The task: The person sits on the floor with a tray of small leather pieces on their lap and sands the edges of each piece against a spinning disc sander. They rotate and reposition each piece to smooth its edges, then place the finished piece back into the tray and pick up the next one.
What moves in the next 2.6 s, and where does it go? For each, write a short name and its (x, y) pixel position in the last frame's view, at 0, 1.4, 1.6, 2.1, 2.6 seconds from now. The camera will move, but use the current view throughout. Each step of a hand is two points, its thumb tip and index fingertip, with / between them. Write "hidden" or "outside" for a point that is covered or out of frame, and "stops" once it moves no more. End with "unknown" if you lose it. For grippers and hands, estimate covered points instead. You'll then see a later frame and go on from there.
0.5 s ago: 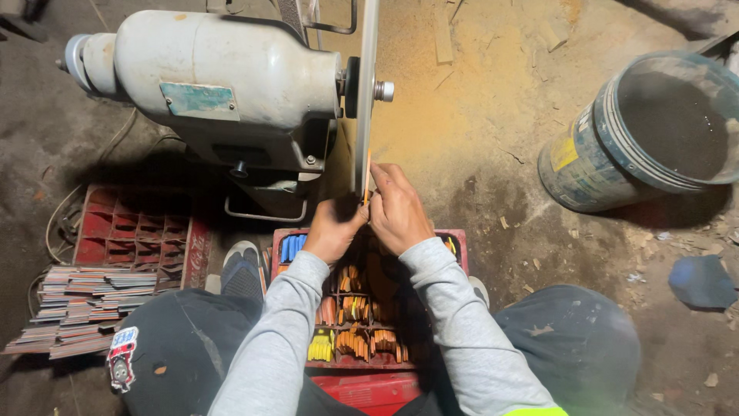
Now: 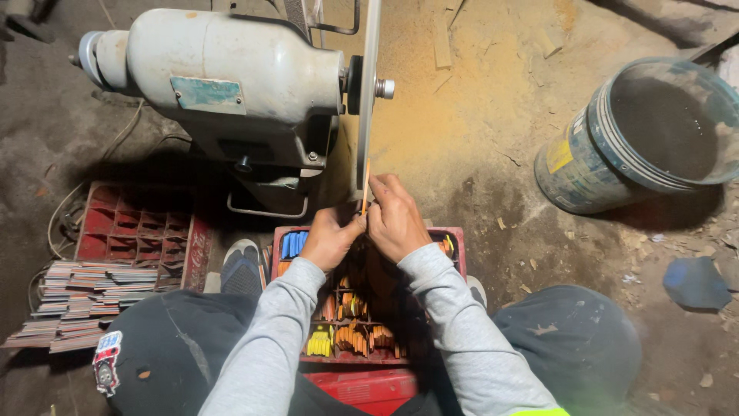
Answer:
orange leather piece: (365, 194) (363, 218) (371, 206) (368, 180) (369, 214)
left hand: (371, 216)/(371, 207) (368, 247)/(353, 224) (376, 238)/(360, 216) (374, 205)/(374, 201) (371, 246)/(354, 219)
right hand: (379, 203)/(366, 174) (389, 222)/(375, 210) (393, 213)/(381, 195) (385, 193)/(370, 159) (395, 217)/(381, 203)

